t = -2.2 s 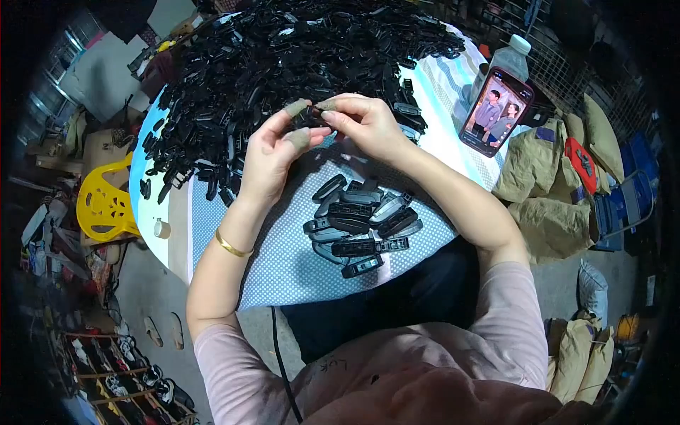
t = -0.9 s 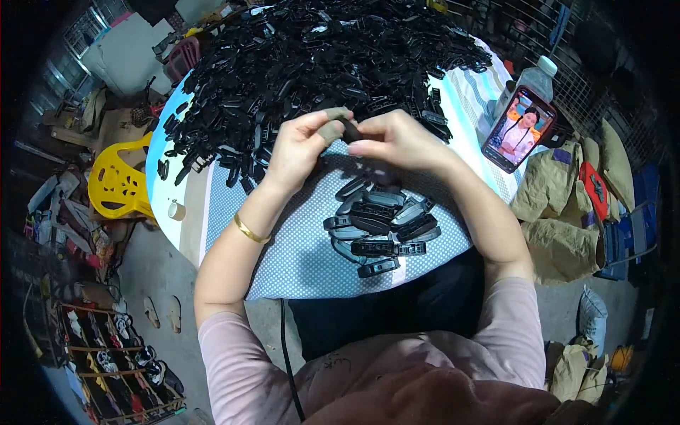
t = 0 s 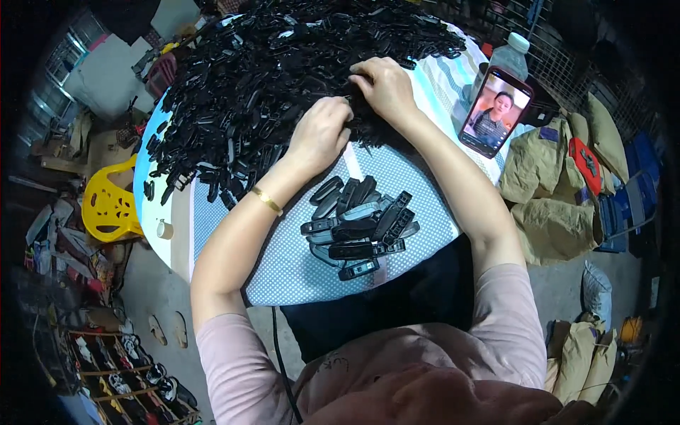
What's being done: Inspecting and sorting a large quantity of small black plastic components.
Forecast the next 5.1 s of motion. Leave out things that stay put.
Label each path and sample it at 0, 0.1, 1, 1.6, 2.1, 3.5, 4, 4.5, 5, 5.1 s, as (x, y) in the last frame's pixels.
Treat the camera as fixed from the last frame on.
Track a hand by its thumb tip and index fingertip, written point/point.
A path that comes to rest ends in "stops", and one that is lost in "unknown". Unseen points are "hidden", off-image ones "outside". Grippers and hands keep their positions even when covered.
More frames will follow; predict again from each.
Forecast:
black plastic clip: hidden (331, 122) (305, 137) (297, 118) (309, 119) (318, 127) (318, 124) (344, 182) (359, 192) (359, 192)
black plastic clip: hidden hidden hidden hidden hidden hidden hidden hidden (295, 126) (279, 119)
small black plastic loop: hidden hidden (323, 132) (319, 114) (325, 112) hidden hidden hidden hidden hidden
left hand: (345, 128)/(347, 114) (335, 128)/(331, 113) (318, 149)/(310, 131) (300, 123)/(304, 109) (308, 125)/(309, 109) (314, 133)/(311, 109) (298, 120)/(306, 106) (347, 195)/(359, 167) (302, 129)/(304, 127) (291, 117)/(291, 115)
right hand: (355, 77)/(354, 67) (354, 77)/(352, 66) (326, 140)/(315, 124) (325, 141)/(312, 90) (320, 126)/(319, 95) (328, 124)/(326, 114) (316, 141)/(323, 124) (333, 159)/(312, 143) (315, 143)/(307, 125) (327, 100)/(319, 94)

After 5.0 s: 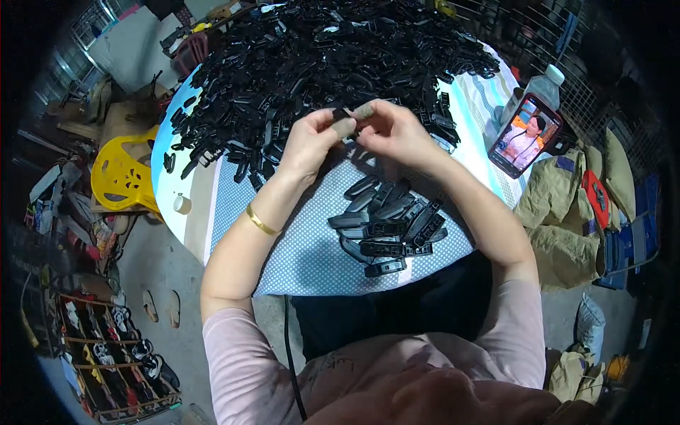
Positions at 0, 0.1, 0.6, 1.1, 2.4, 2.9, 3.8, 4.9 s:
black plastic clip: (342, 118) (328, 108) (326, 125) (350, 114) (366, 123) (394, 194) hidden hidden
small black plastic loop: hidden hidden (358, 70) (357, 113) hidden hidden hidden hidden
left hand: (350, 122)/(352, 120) (342, 108)/(340, 106) (319, 106)/(337, 106) (343, 115)/(339, 98) (356, 122)/(362, 106) (409, 183)/(413, 171) (354, 118)/(353, 102) (343, 121)/(341, 101)
right hand: (360, 137)/(353, 119) (377, 98)/(368, 91) (363, 80)/(371, 75) (355, 130)/(357, 114) (371, 135)/(365, 119) (401, 81)/(398, 77) (393, 106)/(384, 73) (360, 119)/(355, 100)

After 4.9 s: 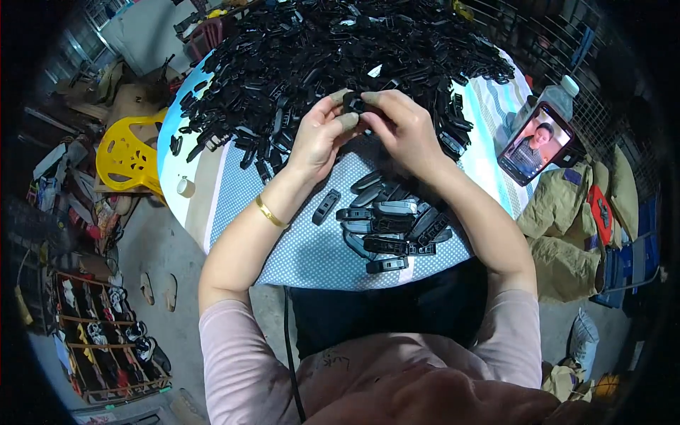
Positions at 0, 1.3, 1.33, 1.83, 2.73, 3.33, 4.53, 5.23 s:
black plastic clip: (354, 105) (361, 117) (361, 117) (393, 196) hidden hidden hidden hidden
black plastic clip: hidden hidden hidden hidden hidden (373, 132) (356, 119) (368, 180)
left hand: (352, 115)/(351, 95) (349, 112)/(359, 97) (350, 112)/(360, 97) (385, 196)/(398, 184) (411, 147)/(413, 141) (375, 120)/(374, 113) (349, 116)/(353, 103) (373, 150)/(379, 130)
right hand: (369, 114)/(366, 95) (353, 134)/(362, 123) (354, 135)/(363, 123) (386, 141)/(388, 124) (407, 90)/(397, 69) (406, 85)/(393, 69) (365, 124)/(366, 114) (416, 146)/(424, 98)

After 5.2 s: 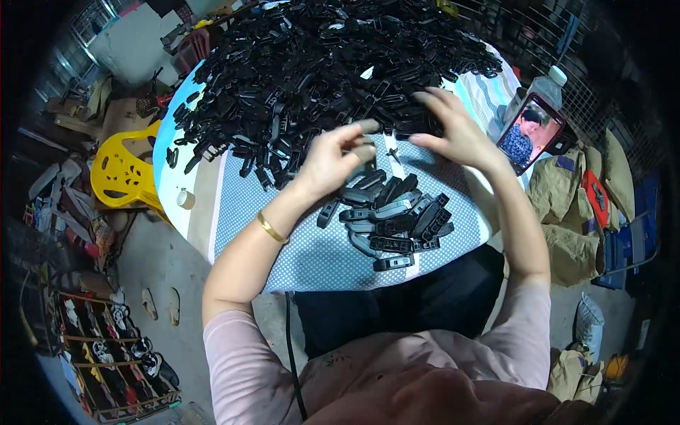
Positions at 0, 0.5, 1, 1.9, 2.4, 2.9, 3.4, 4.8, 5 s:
black plastic clip: hidden hidden hidden (355, 122) (347, 118) (356, 123) (363, 137) (377, 197) (377, 197)
small black plastic loop: hidden hidden hidden (403, 102) (362, 121) hidden hidden hidden hidden
small black plastic loop: hidden hidden hidden hidden hidden hidden hidden (393, 111) (370, 120)
left hand: (371, 151)/(376, 131) (408, 192)/(415, 171) (383, 159)/(392, 141) (355, 113)/(355, 109) (354, 127)/(352, 105) (355, 135)/(356, 112) (351, 131)/(360, 116) (361, 137)/(358, 112) (357, 135)/(358, 112)
right hand: (412, 145)/(418, 98) (369, 141)/(371, 98) (367, 93)/(359, 84) (396, 113)/(394, 102) (367, 121)/(365, 125) (367, 123)/(364, 123) (355, 155)/(363, 149) (386, 117)/(381, 99) (368, 130)/(368, 119)

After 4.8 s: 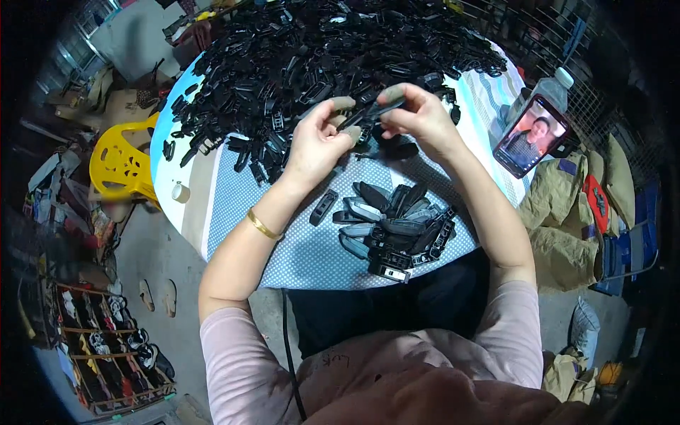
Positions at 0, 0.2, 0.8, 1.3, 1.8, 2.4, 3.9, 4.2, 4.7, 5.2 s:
black plastic clip: (353, 119) (352, 122) (353, 121) (358, 127) (403, 194) (406, 205) (406, 205) (406, 205) hidden hidden
black plastic clip: hidden hidden hidden hidden hidden (366, 126) (356, 122) (356, 130) (393, 194) hidden
small black plastic loop: (389, 106) (365, 116) hidden hidden hidden hidden hidden hidden hidden hidden
left hand: (355, 133)/(353, 107) (352, 131)/(353, 108) (347, 127)/(346, 109) (346, 121)/(354, 109) (399, 200)/(414, 175) (361, 134)/(362, 115) (339, 117)/(349, 103) (346, 127)/(354, 112) (382, 164)/(385, 163) (377, 158)/(387, 147)
right hand: (382, 113)/(377, 94) (363, 126)/(363, 115) (361, 120)/(356, 125) (349, 146)/(359, 140) (420, 75)/(415, 64) (413, 76)/(417, 67) (347, 139)/(352, 128) (370, 145)/(372, 131) (410, 182)/(406, 175) (355, 84)/(345, 80)

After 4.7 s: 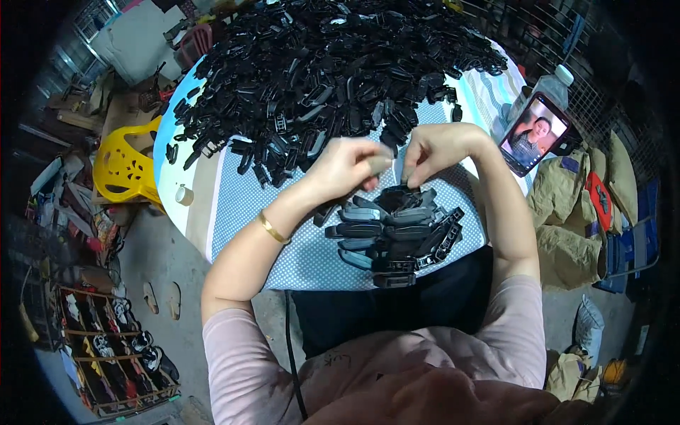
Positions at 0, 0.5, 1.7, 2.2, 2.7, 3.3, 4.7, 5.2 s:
black plastic clip: hidden hidden (353, 120) (362, 134) (402, 180) hidden hidden hidden
left hand: (384, 165)/(388, 164) (380, 159)/(389, 148) (355, 127)/(353, 105) (353, 130)/(362, 115) (385, 180)/(389, 166) (370, 157)/(368, 146) (339, 120)/(335, 95) (341, 123)/(347, 99)
right hand: (413, 182)/(408, 176) (357, 86)/(347, 81) (366, 133)/(363, 112) (355, 150)/(368, 141) (391, 151)/(395, 131) (332, 99)/(325, 88) (360, 118)/(358, 121) (352, 140)/(353, 133)

